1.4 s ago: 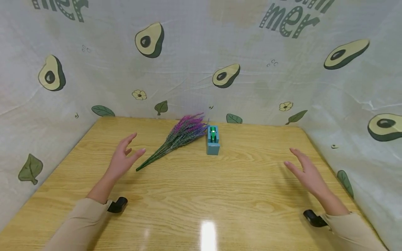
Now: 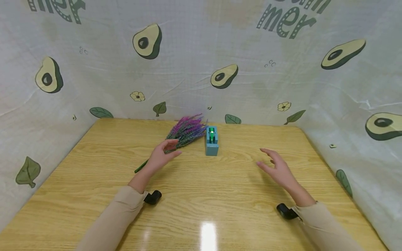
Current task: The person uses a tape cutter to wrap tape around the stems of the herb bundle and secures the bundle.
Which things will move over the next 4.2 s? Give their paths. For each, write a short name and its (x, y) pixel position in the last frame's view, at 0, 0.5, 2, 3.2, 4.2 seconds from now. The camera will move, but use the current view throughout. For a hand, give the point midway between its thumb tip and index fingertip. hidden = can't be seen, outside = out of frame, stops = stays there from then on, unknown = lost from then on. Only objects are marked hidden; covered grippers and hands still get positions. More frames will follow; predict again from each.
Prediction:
left hand: (179, 147) (188, 145) (209, 143) stops
right hand: (261, 157) (251, 155) (227, 152) (214, 145) (213, 143)

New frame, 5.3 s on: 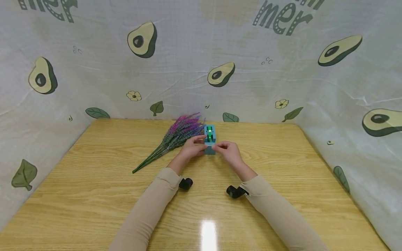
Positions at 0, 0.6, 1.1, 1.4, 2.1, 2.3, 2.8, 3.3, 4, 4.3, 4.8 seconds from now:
left hand: (208, 141) (208, 141) (208, 142) (208, 141) (208, 142) (208, 141) (208, 142) (199, 142) (175, 143) (164, 145) (146, 154)
right hand: (214, 148) (214, 157) (215, 164) (214, 170) (215, 185) (214, 189) (215, 194) stops

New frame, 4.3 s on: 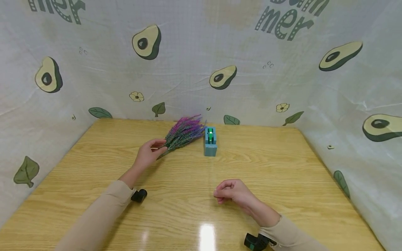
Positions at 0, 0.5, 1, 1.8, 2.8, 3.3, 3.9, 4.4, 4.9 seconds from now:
purple lavender bundle with green stems: (175, 140) (175, 140) (175, 140) (173, 142) (174, 144) (172, 148) (166, 161) (175, 176) (199, 182)
left hand: (165, 146) (148, 154) (143, 166) (146, 167) (143, 168) (139, 173) (125, 186) (130, 193) (151, 194)
right hand: (215, 197) (216, 197) (215, 197) (215, 197) (217, 194) (219, 191) (224, 177) (228, 163) (228, 157)

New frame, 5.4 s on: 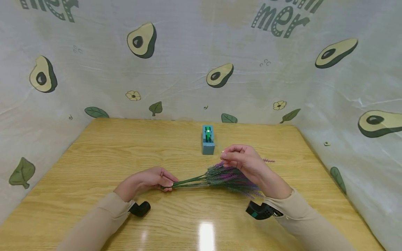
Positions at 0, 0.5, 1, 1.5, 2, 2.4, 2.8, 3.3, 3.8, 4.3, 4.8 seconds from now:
purple lavender bundle with green stems: (219, 176) (238, 170) (252, 163) (251, 163) (253, 164) (255, 168) (255, 170) (255, 172) (255, 173) stops
left hand: (175, 186) (193, 177) (202, 175) (205, 173) (207, 173) (208, 174) (208, 176) (208, 177) (208, 180) stops
right hand: (225, 156) (221, 162) (219, 170) (216, 180) (213, 187) (213, 190) (214, 193) (213, 195) (214, 190) (212, 193) (216, 198)

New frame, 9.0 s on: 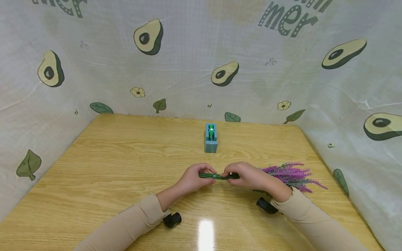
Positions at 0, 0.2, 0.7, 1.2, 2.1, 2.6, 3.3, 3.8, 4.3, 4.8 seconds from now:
purple lavender bundle with green stems: (263, 177) (263, 177) (262, 176) (262, 176) (262, 176) (262, 175) (261, 176) (261, 173) (262, 174) (261, 169)
left hand: (217, 180) (217, 179) (217, 180) (216, 180) (213, 170) (209, 176) (207, 176) (209, 176) stops
right hand: (226, 182) (226, 182) (225, 182) (226, 183) (226, 182) (227, 182) (225, 179) (225, 179) (222, 175) (222, 176)

